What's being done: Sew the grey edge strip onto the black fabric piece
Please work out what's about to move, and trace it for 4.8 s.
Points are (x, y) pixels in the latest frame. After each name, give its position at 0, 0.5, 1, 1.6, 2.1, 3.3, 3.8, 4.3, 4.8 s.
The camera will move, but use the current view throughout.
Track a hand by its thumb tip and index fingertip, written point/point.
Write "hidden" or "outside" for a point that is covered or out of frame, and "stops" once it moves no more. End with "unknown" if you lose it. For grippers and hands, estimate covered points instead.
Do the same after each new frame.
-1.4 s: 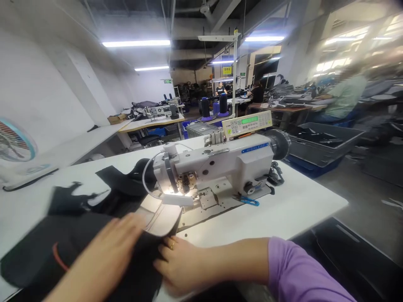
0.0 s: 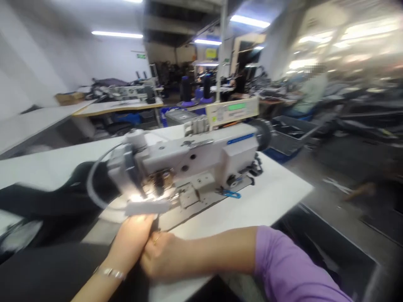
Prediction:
black fabric piece with grey lining and orange trim: (72, 268) (88, 256) (102, 245) outside outside outside outside outside outside

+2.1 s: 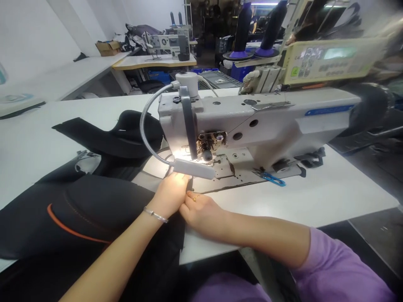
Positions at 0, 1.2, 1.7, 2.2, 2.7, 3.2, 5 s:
black fabric piece with grey lining and orange trim: (101, 222) (103, 226) (106, 226) (101, 223) (103, 227) (108, 229) (141, 230)
left hand: (182, 184)/(189, 180) (184, 182)/(190, 176) (184, 180)/(195, 171) (183, 183)/(195, 175) (183, 185)/(195, 176) (180, 187)/(192, 181) unknown
right hand: (187, 207)/(188, 212) (189, 205)/(189, 211) (207, 186)/(206, 177) (207, 187)/(206, 166) (211, 184)/(210, 164) (169, 249)/(168, 237) (186, 240)/(189, 240)

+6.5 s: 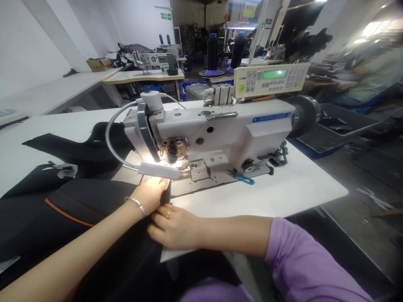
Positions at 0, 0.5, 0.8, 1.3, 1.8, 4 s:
black fabric piece with grey lining and orange trim: (98, 226) (96, 256) (93, 255) (97, 242) (105, 230) (93, 212)
left hand: (156, 191)/(169, 179) (143, 206)/(148, 198) (146, 217)/(162, 209) (152, 213)/(166, 203) (154, 201)/(168, 190) (150, 207)/(154, 212)
right hand: (157, 233)/(158, 231) (154, 258)/(154, 250) (159, 248)/(163, 251) (162, 241)/(168, 241) (165, 224)/(168, 227) (161, 230)/(163, 229)

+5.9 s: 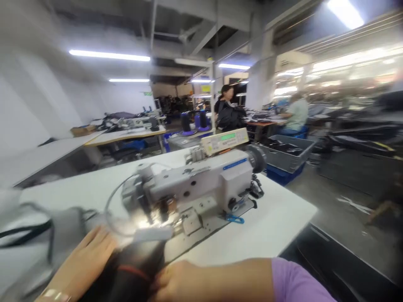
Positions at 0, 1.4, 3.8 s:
black fabric piece with grey lining and orange trim: (110, 268) (90, 294) (93, 296)
left hand: (106, 247)/(117, 243) (117, 236)/(119, 234) (101, 232)/(108, 236)

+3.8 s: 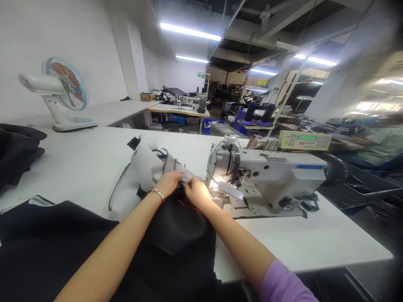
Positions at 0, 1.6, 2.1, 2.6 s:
black fabric piece with grey lining and orange trim: (173, 214) hidden (178, 228) (189, 236)

